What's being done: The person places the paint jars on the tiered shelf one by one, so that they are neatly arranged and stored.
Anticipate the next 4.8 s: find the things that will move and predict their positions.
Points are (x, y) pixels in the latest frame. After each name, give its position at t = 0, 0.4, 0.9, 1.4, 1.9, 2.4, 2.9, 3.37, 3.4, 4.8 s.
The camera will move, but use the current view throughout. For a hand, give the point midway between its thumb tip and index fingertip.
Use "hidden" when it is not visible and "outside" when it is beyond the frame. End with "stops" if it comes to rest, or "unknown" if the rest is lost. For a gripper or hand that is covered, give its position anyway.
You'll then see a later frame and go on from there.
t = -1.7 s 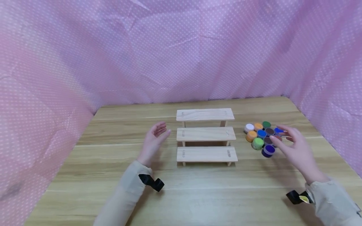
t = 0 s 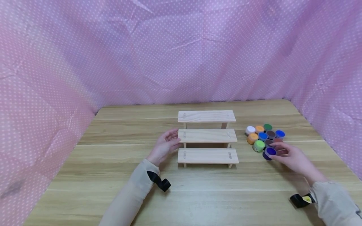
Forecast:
purple paint jar: (269, 153) (270, 153) (274, 150) (272, 138) (257, 127) (234, 118) (207, 113) (196, 111) (196, 111) (187, 112)
right hand: (270, 152) (269, 153) (274, 149) (274, 136) (258, 126) (235, 115) (206, 112) (194, 108) (193, 108) (184, 110)

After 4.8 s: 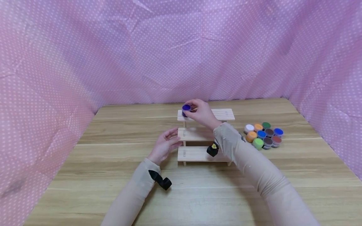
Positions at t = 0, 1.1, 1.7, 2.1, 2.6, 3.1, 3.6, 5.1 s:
right hand: (183, 108) (199, 114) (216, 123) (231, 128) (253, 133) (273, 135) (280, 140) (278, 143)

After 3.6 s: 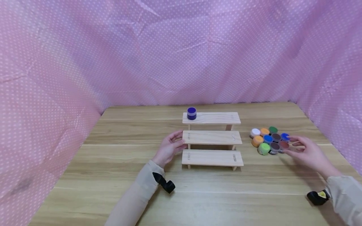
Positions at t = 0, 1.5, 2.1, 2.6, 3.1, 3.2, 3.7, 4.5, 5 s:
reddish-brown paint jar: (283, 146) (286, 148) (288, 150) (291, 150) (298, 145) (299, 144) (291, 137) (264, 126) (253, 125)
right hand: (287, 145) (285, 148) (286, 149) (290, 149) (298, 143) (298, 142) (290, 136) (263, 124) (251, 122)

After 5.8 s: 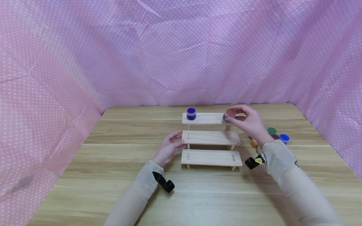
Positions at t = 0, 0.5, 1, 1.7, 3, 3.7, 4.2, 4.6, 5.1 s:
reddish-brown paint jar: (228, 116) (218, 110) (210, 109) (205, 112) stops
right hand: (228, 114) (217, 109) (208, 107) (203, 110) (201, 111) (207, 110) (217, 111) (231, 114) (252, 124)

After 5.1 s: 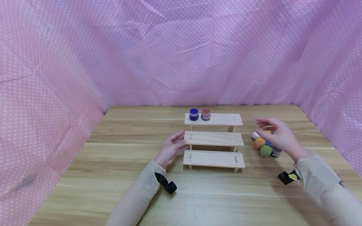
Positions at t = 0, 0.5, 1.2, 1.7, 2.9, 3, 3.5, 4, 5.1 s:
dark brown paint jar: (276, 152) (276, 152) (276, 152) (276, 152) (275, 150) (275, 149) (273, 150) (272, 151) (284, 143)
right hand: (256, 126) (273, 136) (278, 146) (278, 150) (274, 152) (274, 151) (273, 154) (273, 154) (285, 142)

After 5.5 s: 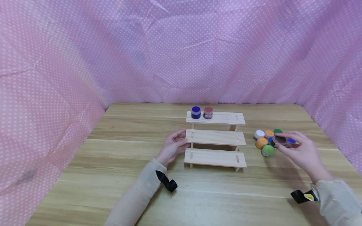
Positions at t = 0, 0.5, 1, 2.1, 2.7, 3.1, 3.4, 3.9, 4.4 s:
dark brown paint jar: (278, 141) (263, 138) (246, 130) (227, 114) (224, 113) (223, 115) (223, 115) (221, 113) (221, 112)
right hand: (279, 141) (262, 137) (246, 129) (227, 112) (224, 112) (221, 113) stops

